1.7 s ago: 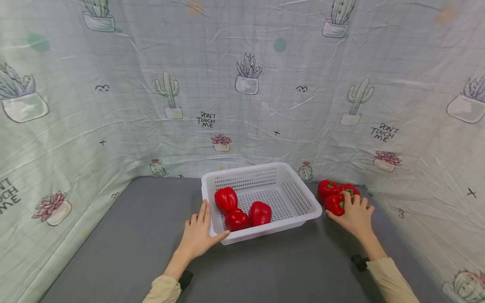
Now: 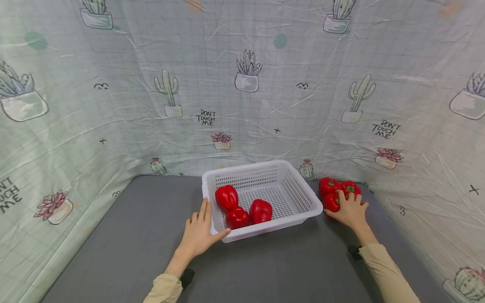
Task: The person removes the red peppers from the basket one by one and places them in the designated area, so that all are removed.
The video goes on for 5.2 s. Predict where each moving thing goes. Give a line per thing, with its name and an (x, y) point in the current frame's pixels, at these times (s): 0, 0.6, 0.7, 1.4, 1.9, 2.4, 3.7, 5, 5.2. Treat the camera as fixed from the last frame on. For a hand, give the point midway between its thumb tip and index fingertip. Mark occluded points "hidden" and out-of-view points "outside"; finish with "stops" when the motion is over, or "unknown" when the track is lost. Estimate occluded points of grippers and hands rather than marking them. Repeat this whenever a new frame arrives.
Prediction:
right hand: (333, 202) (332, 202) (333, 202) (329, 195) (309, 195) (285, 200) (256, 207) stops

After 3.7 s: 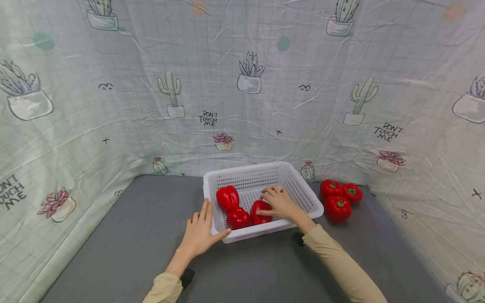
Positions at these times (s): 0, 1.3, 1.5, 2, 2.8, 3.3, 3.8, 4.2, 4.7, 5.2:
red bell pepper: (261, 212) (263, 209) (263, 209) (264, 208) (270, 203) (280, 198) (295, 197) (311, 200) (327, 205) (344, 209)
right hand: (257, 208) (259, 207) (259, 208) (259, 207) (262, 200) (273, 196) (290, 196) (307, 198) (323, 205) (341, 209)

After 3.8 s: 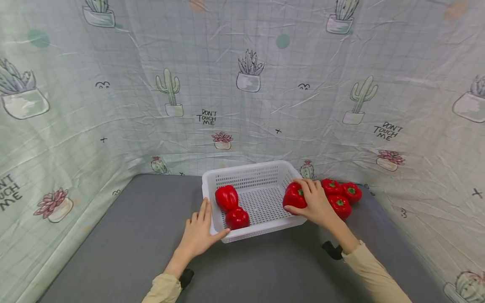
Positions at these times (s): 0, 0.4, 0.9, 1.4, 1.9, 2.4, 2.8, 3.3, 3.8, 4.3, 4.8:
red bell pepper: (295, 197) (310, 200) (326, 205) (343, 209) (361, 211) (369, 212) (368, 212) (363, 212) (361, 212) stops
right hand: (289, 195) (306, 198) (323, 204) (341, 209) (358, 211) (368, 211) (367, 211) (361, 211) (357, 212) (356, 213) (354, 210)

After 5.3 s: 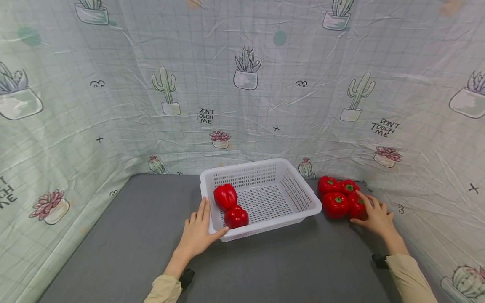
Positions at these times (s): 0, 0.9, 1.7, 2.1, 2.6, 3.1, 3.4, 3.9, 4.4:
right hand: (354, 205) (337, 193) (295, 175) (271, 171) (246, 164) (230, 165) (223, 169) (219, 179) (217, 192)

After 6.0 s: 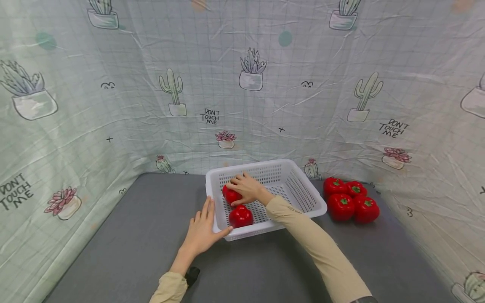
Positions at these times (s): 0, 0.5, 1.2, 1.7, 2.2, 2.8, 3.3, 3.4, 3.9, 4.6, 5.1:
red bell pepper: (232, 194) (232, 194) (236, 188) (241, 186) (254, 186) (271, 197) (292, 202) (296, 204) (318, 209) (342, 215) (346, 222)
right hand: (227, 196) (226, 196) (230, 189) (236, 187) (250, 188) (266, 199) (287, 204) (291, 205) (317, 210) (341, 214) (345, 221)

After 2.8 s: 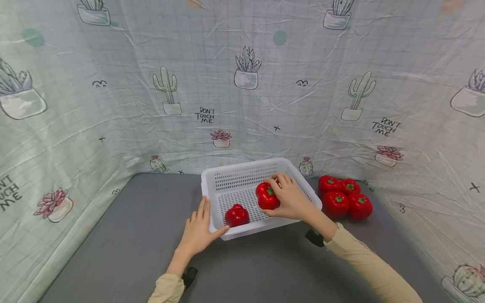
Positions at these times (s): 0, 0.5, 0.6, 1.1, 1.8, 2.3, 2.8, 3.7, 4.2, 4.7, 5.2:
red bell pepper: (268, 195) (288, 201) (292, 202) (314, 207) (336, 213) (341, 219) (342, 223) (341, 225) (342, 225) (341, 224) (341, 230)
right hand: (262, 198) (283, 202) (287, 203) (312, 208) (336, 212) (340, 219) (340, 223) (338, 225) (338, 226) (338, 226) (338, 222)

